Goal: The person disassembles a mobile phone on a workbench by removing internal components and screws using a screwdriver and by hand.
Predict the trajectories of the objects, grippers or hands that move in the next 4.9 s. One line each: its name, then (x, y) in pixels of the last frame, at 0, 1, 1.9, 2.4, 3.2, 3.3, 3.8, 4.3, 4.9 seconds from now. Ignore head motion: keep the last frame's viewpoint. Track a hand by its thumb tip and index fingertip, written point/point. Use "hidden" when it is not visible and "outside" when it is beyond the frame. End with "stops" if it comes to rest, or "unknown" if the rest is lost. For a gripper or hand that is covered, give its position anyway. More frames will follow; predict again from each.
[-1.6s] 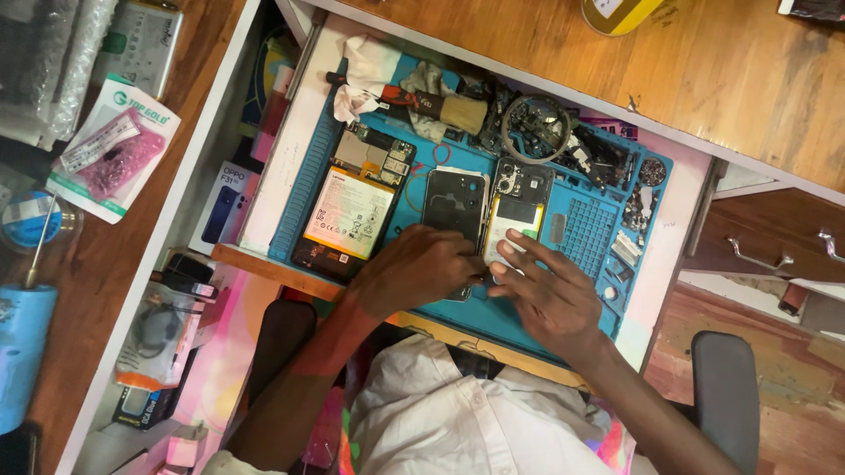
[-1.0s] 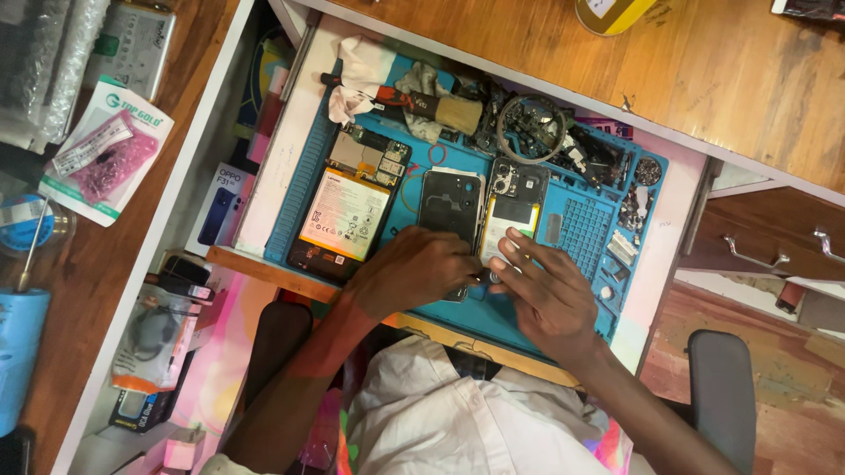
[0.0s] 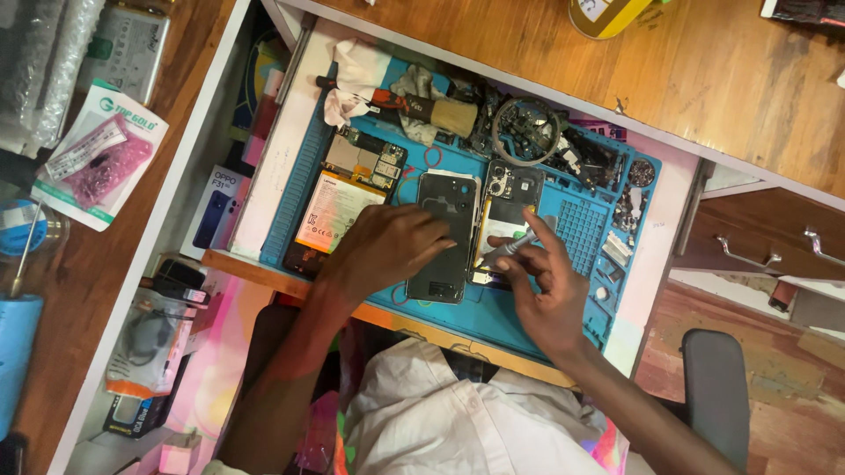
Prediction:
small silver precision screwdriver: (510, 247) (486, 274) (480, 273) (481, 272) (535, 227) (537, 223) (533, 222) (579, 241) hidden
left hand: (449, 246)/(435, 236) (464, 279)/(462, 266) (466, 280)/(461, 265) (466, 280)/(460, 266) (458, 277)/(458, 263) (460, 280)/(460, 267) (461, 283)/(454, 280) (436, 239)/(424, 231) (486, 298)/(478, 279)
right hand: (505, 260)/(529, 210) (520, 273)/(487, 249) (513, 269)/(484, 254) (520, 271)/(489, 251) (533, 238)/(563, 179) (536, 231)/(566, 171) (527, 234)/(556, 175) (571, 227)/(573, 207) (523, 198)/(538, 162)

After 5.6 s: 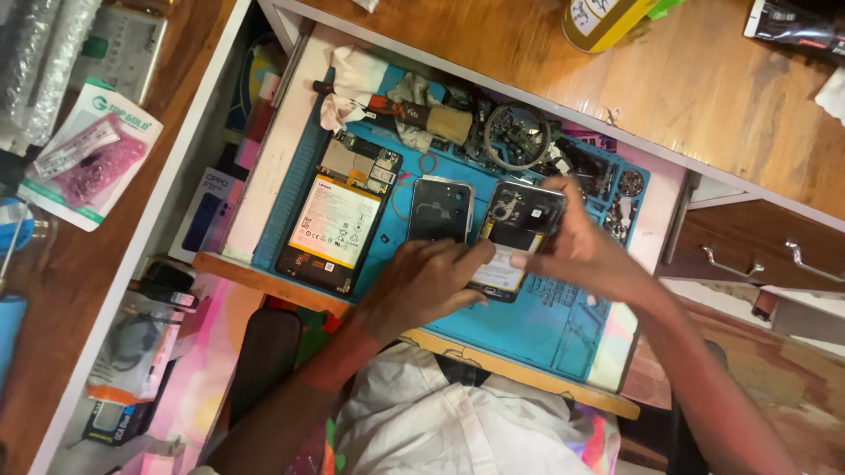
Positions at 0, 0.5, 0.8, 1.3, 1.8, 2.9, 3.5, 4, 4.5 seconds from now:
opened smartphone with yellow-edged white battery: (512, 243) (485, 273) (483, 280) (485, 281) (485, 277) (486, 282) (483, 287) (484, 288) (484, 279)
black plastic motherboard cover: (526, 212) (475, 228) (473, 235) (475, 237) (481, 228) (480, 233) (480, 236) (476, 237) (472, 231)
small black bottom speaker cover: (495, 293) (498, 339) (495, 347) (496, 347) (493, 344) (499, 348) (491, 355) (494, 355) (493, 346)
left hand: (481, 301)/(484, 254) (473, 268)/(472, 218) (476, 266)/(479, 216) (481, 283)/(483, 220) (479, 260)/(476, 235) (476, 261)/(465, 231) (460, 253)/(451, 260) (453, 253)/(447, 256) (435, 235)/(461, 204)
right hand: (517, 260)/(531, 190) (498, 297)/(491, 224) (497, 305)/(490, 231) (496, 305)/(490, 230) (493, 304)/(486, 227) (495, 308)/(489, 231) (490, 316)/(488, 236) (492, 315)/(493, 237) (495, 308)/(494, 228)

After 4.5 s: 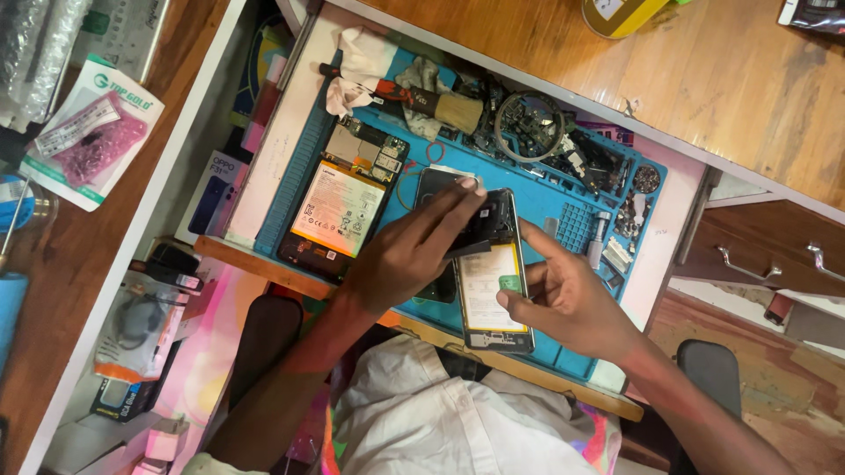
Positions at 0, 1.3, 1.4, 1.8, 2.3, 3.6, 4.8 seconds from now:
opened smartphone with yellow-edged white battery: (491, 272) (508, 259) (508, 258) (511, 257) (522, 252) (512, 251) (508, 250)
black plastic motherboard cover: (481, 222) (435, 207) (434, 206) (413, 182) (360, 149) (440, 207) (496, 293)
small black bottom speaker cover: (499, 340) (535, 325) (535, 325) (539, 325) (544, 321) (510, 307) hidden
left hand: (443, 225)/(471, 193) (444, 212)/(446, 188) (444, 210)/(446, 185) (423, 191)/(433, 170) (362, 158)/(386, 144) (443, 211)/(470, 192) (481, 277)/(503, 257)
right hand: (502, 301)/(504, 219) (515, 262)/(504, 255) (516, 262)/(506, 253) (524, 256)/(507, 244) (535, 250)/(519, 232) (524, 241)/(556, 258) (523, 264)/(533, 252)

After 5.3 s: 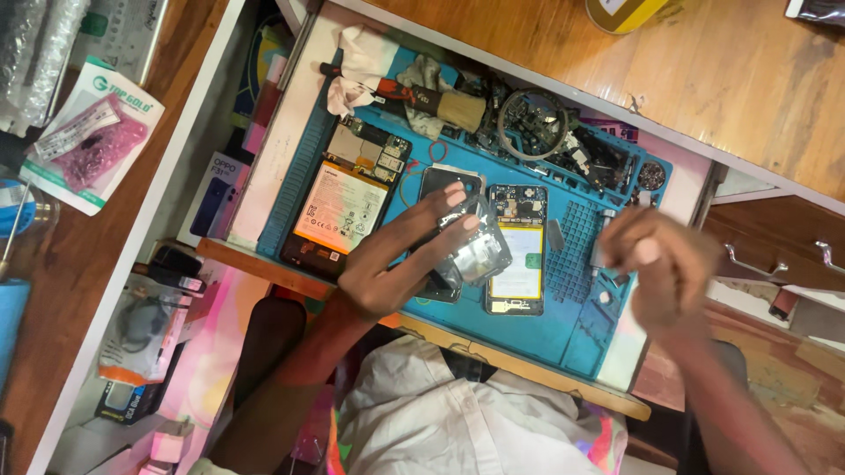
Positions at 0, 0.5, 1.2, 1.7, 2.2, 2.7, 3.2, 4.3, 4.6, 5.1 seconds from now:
opened smartphone with yellow-edged white battery: (516, 249) (516, 249) (516, 249) (516, 249) (518, 248) (554, 237) (562, 216) (579, 200) (577, 203) (568, 208)
black plastic motherboard cover: (465, 244) (483, 237) (485, 214) (449, 198) stops
small black bottom speaker cover: (514, 306) (514, 306) (514, 306) (514, 306) (517, 307) (529, 297) (530, 292) (519, 261) (508, 260) (503, 265)
left hand: (441, 235)/(468, 214) (457, 246)/(491, 211) (389, 178)/(412, 180) (456, 239)/(447, 239) (498, 316)/(498, 296) (512, 308)/(520, 268) (534, 316)/(532, 287) (529, 286)/(515, 210) (527, 287)/(504, 211) (524, 294)/(501, 209)
right hand: (654, 231)/(618, 252) (594, 258)/(612, 206) (493, 196)/(481, 180) (494, 194)/(488, 178) (536, 220)/(541, 187) (557, 249)/(558, 200) (577, 229)/(575, 179) (583, 222)/(597, 175) (579, 231)/(605, 175) (571, 236)/(595, 183)

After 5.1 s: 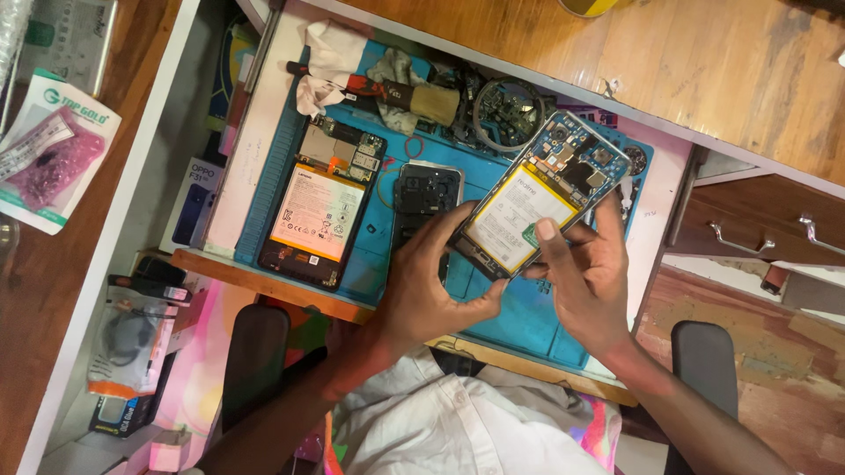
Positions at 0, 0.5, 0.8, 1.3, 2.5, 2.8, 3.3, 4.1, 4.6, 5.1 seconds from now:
opened smartphone with yellow-edged white battery: (539, 197) (530, 201) (530, 205) (540, 202) (509, 259) (531, 205) (531, 190) (575, 170) (563, 179) (534, 197)
small black bottom speaker cover: (477, 259) (471, 261) (473, 265) (468, 256) (449, 248) (445, 247) (448, 247) (427, 217) (413, 200) (438, 193)
left hand: (501, 286)/(472, 202) (495, 291)/(468, 206) (492, 295)/(463, 210) (487, 276)/(480, 193) (474, 264)/(471, 221) (463, 263)/(459, 194) (462, 262)/(466, 174) (445, 231)/(446, 160) (423, 194)/(416, 188) (430, 205)/(431, 187)
right hand: (544, 226)/(567, 170) (537, 228)/(554, 179) (527, 233)/(548, 188) (542, 233)/(569, 180) (502, 281)/(510, 273) (530, 239)/(558, 197) (546, 212)/(566, 166) (586, 193)/(611, 148) (575, 202)/(599, 155) (558, 228)/(564, 174)

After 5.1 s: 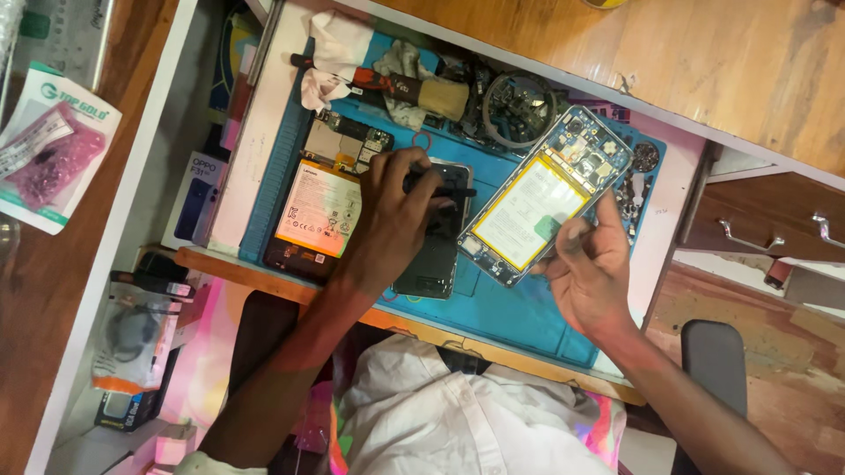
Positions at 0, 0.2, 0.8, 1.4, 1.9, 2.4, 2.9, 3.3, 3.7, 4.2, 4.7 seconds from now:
opened smartphone with yellow-edged white battery: (544, 197) (541, 202) (507, 236) (478, 257) (473, 274) (471, 274) (474, 269) (485, 257) (465, 243) (458, 242) (457, 243)
left hand: (437, 202)/(438, 184) (433, 200)/(440, 176) (461, 213)/(461, 200) (478, 249)/(497, 228) (479, 270)/(496, 244) (480, 266)/(486, 249) (484, 262)/(492, 238) (445, 231)/(440, 175) (420, 217)/(469, 197) (420, 209)/(469, 185) (421, 210)/(468, 187)
right hand: (568, 229)/(575, 173) (565, 233)/(574, 170) (526, 260)/(566, 182) (483, 291)/(528, 187) (481, 301)/(517, 203) (479, 300)/(513, 201) (482, 301)/(519, 193) (500, 294)/(525, 185) (488, 270)/(503, 219) (483, 271)/(484, 243) (482, 269)/(484, 240)

